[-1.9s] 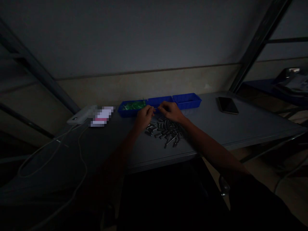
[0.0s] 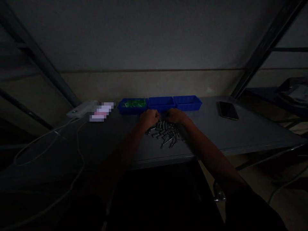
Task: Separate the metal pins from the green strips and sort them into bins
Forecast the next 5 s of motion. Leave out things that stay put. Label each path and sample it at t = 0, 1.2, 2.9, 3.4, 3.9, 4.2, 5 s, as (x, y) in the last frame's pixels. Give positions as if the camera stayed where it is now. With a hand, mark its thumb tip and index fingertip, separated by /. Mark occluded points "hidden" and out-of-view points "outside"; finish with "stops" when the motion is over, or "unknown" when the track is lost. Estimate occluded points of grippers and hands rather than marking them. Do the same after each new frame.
thin metal pin: hidden (164, 111) (164, 108) (165, 109) (156, 105) (159, 106) (160, 106)
left hand: (159, 117)/(158, 117) (163, 116)/(163, 112) (162, 109)/(161, 110) (163, 110)/(163, 111) (154, 104)/(156, 107) (156, 106)/(158, 109) (158, 105)/(159, 109)
right hand: (166, 119)/(166, 117) (166, 108)/(166, 113) unknown

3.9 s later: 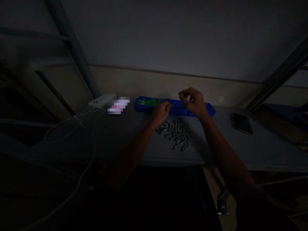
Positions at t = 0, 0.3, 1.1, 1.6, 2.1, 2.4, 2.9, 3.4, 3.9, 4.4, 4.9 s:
left hand: (171, 106)/(172, 109) (173, 108)/(174, 112) (175, 107)/(175, 112) (177, 117)/(177, 118) (174, 122)/(179, 121) (172, 121)/(174, 119) (176, 122)/(176, 121) (174, 121)/(175, 119) (175, 114)/(174, 115) (175, 112)/(175, 114) (176, 111)/(177, 110)
right hand: (179, 100)/(178, 99) (178, 108)/(178, 107) (178, 109)/(178, 112) (194, 101)/(193, 108) (202, 106)/(203, 106) (189, 118)/(186, 118) (184, 124)/(181, 124) (180, 122)/(179, 123) (178, 114)/(178, 117) (179, 111)/(179, 116) (182, 107)/(183, 115)

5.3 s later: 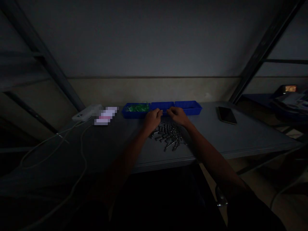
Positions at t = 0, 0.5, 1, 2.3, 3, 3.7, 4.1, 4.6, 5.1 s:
thin metal pin: hidden hidden hidden hidden hidden hidden (160, 116) (161, 114) (173, 109)
left hand: (161, 111)/(162, 115) (154, 121)/(157, 120) (154, 121)/(156, 122) (158, 111)/(159, 112) (153, 125)/(157, 124) (156, 125)/(158, 125) (158, 115)/(159, 113) (159, 114)/(160, 114) (162, 124)/(159, 123)
right hand: (167, 110)/(169, 115) (186, 105)/(188, 106) (166, 113)/(167, 112) (165, 111)/(164, 112) (188, 105)/(188, 108) (167, 112)/(168, 110) (161, 117)/(160, 116) (162, 115)/(162, 116) (173, 109)/(174, 109)

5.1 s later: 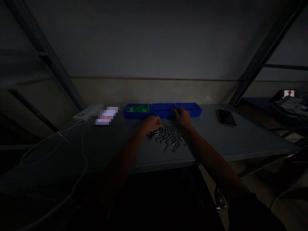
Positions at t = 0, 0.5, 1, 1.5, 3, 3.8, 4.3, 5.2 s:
thin metal pin: hidden hidden (161, 119) (161, 115) (164, 113) (173, 108) hidden hidden
left hand: (162, 125)/(160, 124) (159, 127)/(160, 125) (159, 118)/(161, 118) (160, 114)/(161, 113) (162, 114)/(164, 113) (146, 124)/(148, 123) (150, 122)/(152, 123) (158, 114)/(158, 117)
right hand: (174, 110)/(175, 110) (174, 110)/(175, 111) (165, 116)/(165, 113) (163, 117)/(163, 117) (165, 113)/(167, 117) (173, 108)/(174, 111) (170, 111)/(171, 110) (162, 115)/(163, 119)

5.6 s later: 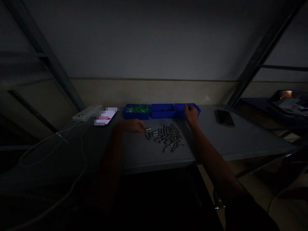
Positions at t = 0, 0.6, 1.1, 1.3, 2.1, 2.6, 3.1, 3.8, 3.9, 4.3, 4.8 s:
left hand: (145, 131)/(145, 130) (157, 125)/(158, 124) (158, 118)/(162, 118) (159, 122)/(162, 120) (158, 119)/(157, 123) (160, 117)/(160, 122) (161, 127)/(162, 126) (168, 124)/(172, 124) (166, 125)/(170, 126) (163, 125)/(167, 126) (171, 130)/(173, 131)
right hand: (185, 104)/(183, 109) (173, 109)/(173, 111) (170, 116)/(168, 117) (166, 119)/(165, 122) (162, 120)/(161, 122) (162, 115)/(167, 121) (190, 104)/(187, 113) (180, 108)/(179, 110) (176, 109)/(176, 111) (174, 111)/(173, 113) (174, 111)/(173, 113)

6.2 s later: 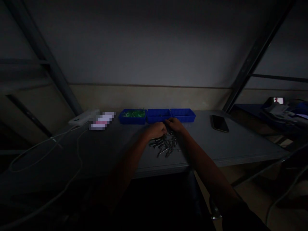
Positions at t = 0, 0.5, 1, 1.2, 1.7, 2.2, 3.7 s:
thin metal pin: hidden (160, 122) (161, 118) (166, 116) hidden hidden hidden
left hand: (164, 132)/(165, 134) (158, 120)/(157, 125) (159, 118)/(159, 121) (156, 124)/(157, 126) (155, 128)/(155, 130) (153, 129)/(154, 130) (160, 120)/(161, 121)
right hand: (165, 120)/(166, 125) (160, 122)/(161, 124) (161, 118)/(163, 123) (169, 114)/(169, 121) (174, 112)/(174, 114) (161, 122)/(161, 123) (165, 116)/(165, 122)

